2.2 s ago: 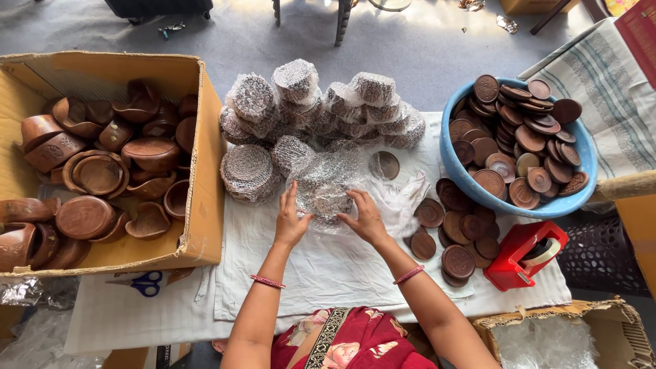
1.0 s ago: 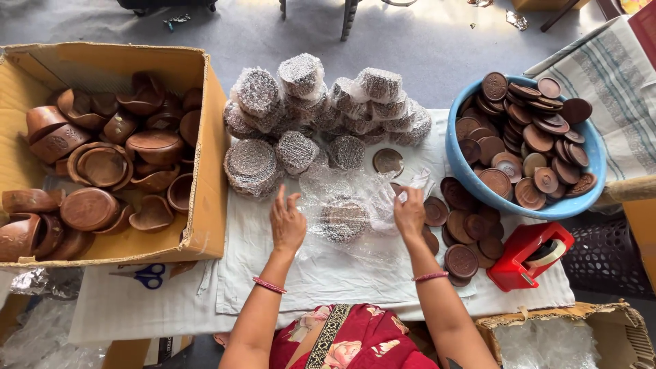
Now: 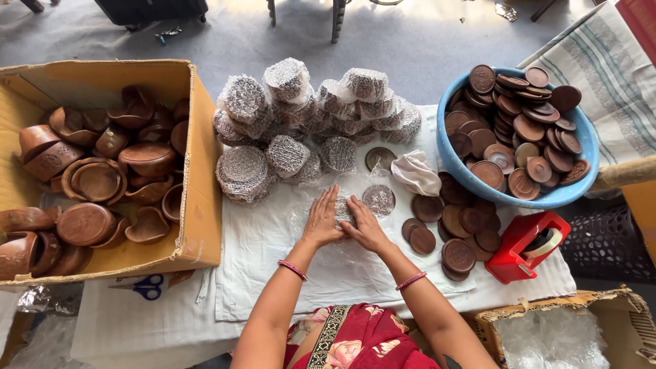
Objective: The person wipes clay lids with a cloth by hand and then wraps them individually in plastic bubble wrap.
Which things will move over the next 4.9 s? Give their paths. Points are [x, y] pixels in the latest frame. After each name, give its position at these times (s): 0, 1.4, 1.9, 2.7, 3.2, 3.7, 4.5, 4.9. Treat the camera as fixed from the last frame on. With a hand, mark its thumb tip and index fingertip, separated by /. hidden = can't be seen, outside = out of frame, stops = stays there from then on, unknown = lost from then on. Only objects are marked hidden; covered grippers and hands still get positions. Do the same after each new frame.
round brown clay bowl: [344, 212] [340, 220] [344, 227] [356, 222] [347, 219] [345, 218] [355, 229] [343, 229]
bubble wrap sheet: [344, 212] [340, 218] [344, 225] [350, 227] [339, 225] [347, 231] [360, 234] [356, 237]
left hand: [351, 230]/[332, 184] [342, 251]/[322, 191] [339, 256]/[324, 202] [322, 244]/[332, 207] [306, 231]/[300, 204] [322, 201]/[316, 200] [367, 205]/[365, 209] [362, 221]/[360, 221]
right hand: [342, 223]/[348, 198] [353, 215]/[358, 197] [354, 253]/[360, 207] [363, 229]/[371, 213] [363, 230]/[374, 214] [353, 214]/[361, 198] [374, 209]/[366, 214] [364, 222]/[365, 216]

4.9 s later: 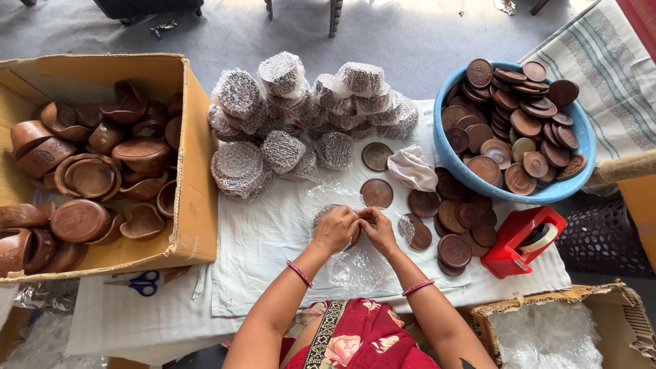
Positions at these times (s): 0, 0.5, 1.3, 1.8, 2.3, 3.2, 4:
left hand: [356, 219]/[354, 219] [356, 233]/[354, 216] [364, 245]/[350, 216] [355, 244]/[350, 218] [357, 249]/[346, 232] [346, 246]/[322, 211] [343, 247]/[331, 227]
right hand: [359, 221]/[360, 214] [356, 200]/[363, 186] [325, 192]/[335, 180] [341, 204]/[325, 197] [344, 223]/[338, 214] [341, 207]/[338, 202] [348, 250]/[336, 232]

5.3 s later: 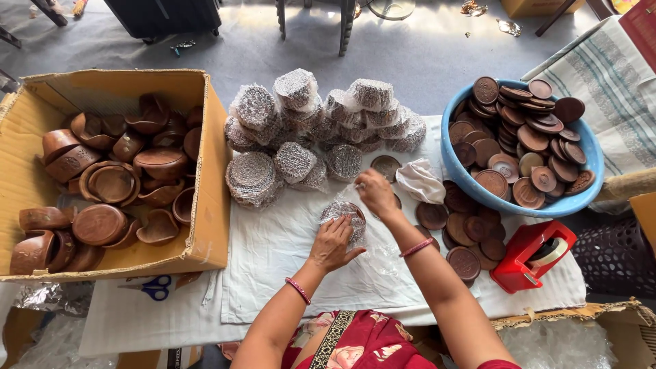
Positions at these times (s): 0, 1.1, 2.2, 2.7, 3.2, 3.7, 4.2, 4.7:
round brown clay bowl: [343, 222] [344, 223] [345, 225] [345, 229] [342, 244] stops
bubble wrap sheet: [352, 222] [348, 222] [354, 223] [353, 230] [347, 247] [348, 249] [345, 243] [346, 244]
left hand: [365, 249]/[349, 228] [329, 221]/[333, 198] [348, 246]/[354, 224] [338, 252]/[352, 238] [342, 262]/[340, 249] [330, 256]/[337, 250] [338, 243]/[337, 233] [341, 236]/[335, 229]
right hand: [355, 186]/[356, 184] [349, 248]/[341, 240] [383, 223]/[390, 217] [362, 226]/[366, 221] [361, 235]/[359, 232] [365, 253]/[352, 240] [352, 238]/[348, 226] [352, 231]/[352, 221]

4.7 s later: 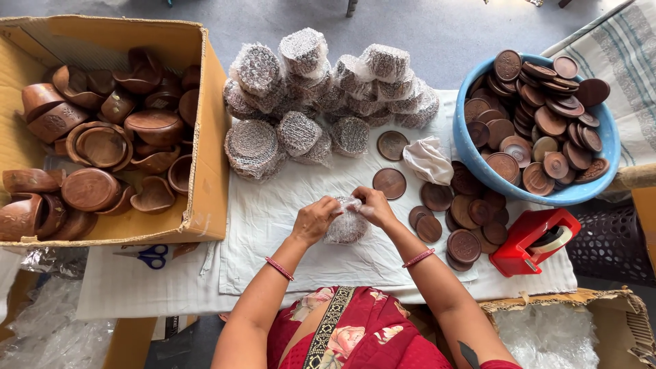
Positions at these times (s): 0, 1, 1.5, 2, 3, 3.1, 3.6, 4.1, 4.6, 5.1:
round brown clay bowl: [345, 221] [341, 221] [340, 222] [341, 223] [345, 217] [341, 215] [342, 196] [345, 193] stops
bubble wrap sheet: [345, 220] [341, 219] [340, 221] [341, 222] [345, 216] [343, 214] [342, 195] [343, 193] stops
left hand: [342, 212]/[336, 205] [344, 207]/[342, 196] [343, 210]/[339, 201] [341, 212]/[338, 203] [342, 201]/[337, 189] [346, 200]/[341, 187] [351, 220]/[357, 204] [354, 217]/[364, 207] [360, 217]/[362, 207] [359, 220]/[363, 205]
right hand: [352, 207]/[353, 196] [341, 207]/[343, 205] [343, 207]/[358, 191] [345, 208]/[345, 190] [344, 195]/[349, 192] [351, 196]/[356, 195] [360, 213]/[362, 215] [358, 214]/[357, 217] [491, 234]/[508, 228] [538, 247]/[529, 251]

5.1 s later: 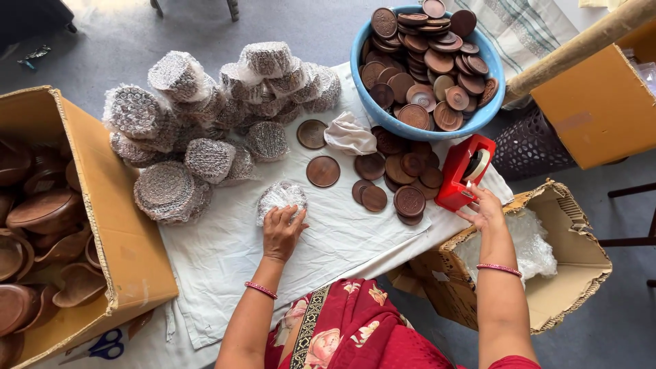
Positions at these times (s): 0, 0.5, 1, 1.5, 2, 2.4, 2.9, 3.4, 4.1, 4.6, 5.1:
left hand: [307, 225]/[304, 210] [306, 225]/[303, 210] [306, 224]/[303, 209] [306, 225]/[303, 210] [298, 226]/[302, 213] [297, 226]/[289, 200] [298, 227]/[290, 200] [298, 228]/[300, 210] [295, 231]/[295, 191] [291, 221]/[279, 176] [290, 219]/[278, 174]
right hand: [474, 182]/[469, 189] [477, 193]/[472, 188] [459, 204]/[460, 205] [445, 204]/[445, 209] [337, 217]/[340, 216] [300, 221]/[306, 225] [298, 216]/[311, 227] [304, 221]/[309, 225] [304, 219]/[306, 221] [296, 202]/[303, 190] [293, 198]/[301, 190]

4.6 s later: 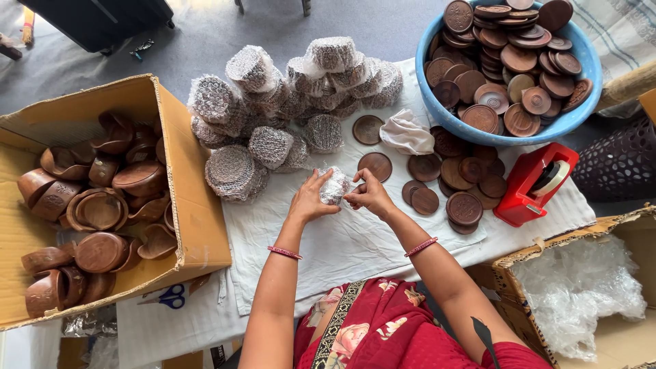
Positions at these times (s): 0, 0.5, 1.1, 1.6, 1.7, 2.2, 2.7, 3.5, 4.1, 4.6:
round brown clay bowl: [332, 188] [331, 184] [326, 184] [326, 186] [325, 188] [325, 214] [324, 223] [222, 174] [210, 179] [210, 179]
bubble wrap sheet: [332, 188] [331, 184] [326, 184] [326, 186] [325, 188] [325, 214] [324, 223] [222, 174] [210, 179] [210, 179]
left hand: [338, 212]/[331, 168] [337, 210]/[331, 166] [332, 208]/[326, 165] [331, 210]/[325, 167] [330, 210]/[323, 169] [305, 195]/[312, 196] [306, 205]/[305, 201] [253, 186]/[201, 177] [212, 204]/[163, 195] [167, 244]/[171, 232]
right hand: [345, 194]/[354, 183] [342, 190]/[351, 183] [342, 191]/[345, 183] [338, 192]/[346, 185] [335, 192]/[343, 184] [339, 200]/[340, 192] [338, 250]/[332, 204] [269, 222]/[258, 179] [332, 233]/[324, 213] [332, 232]/[326, 214]

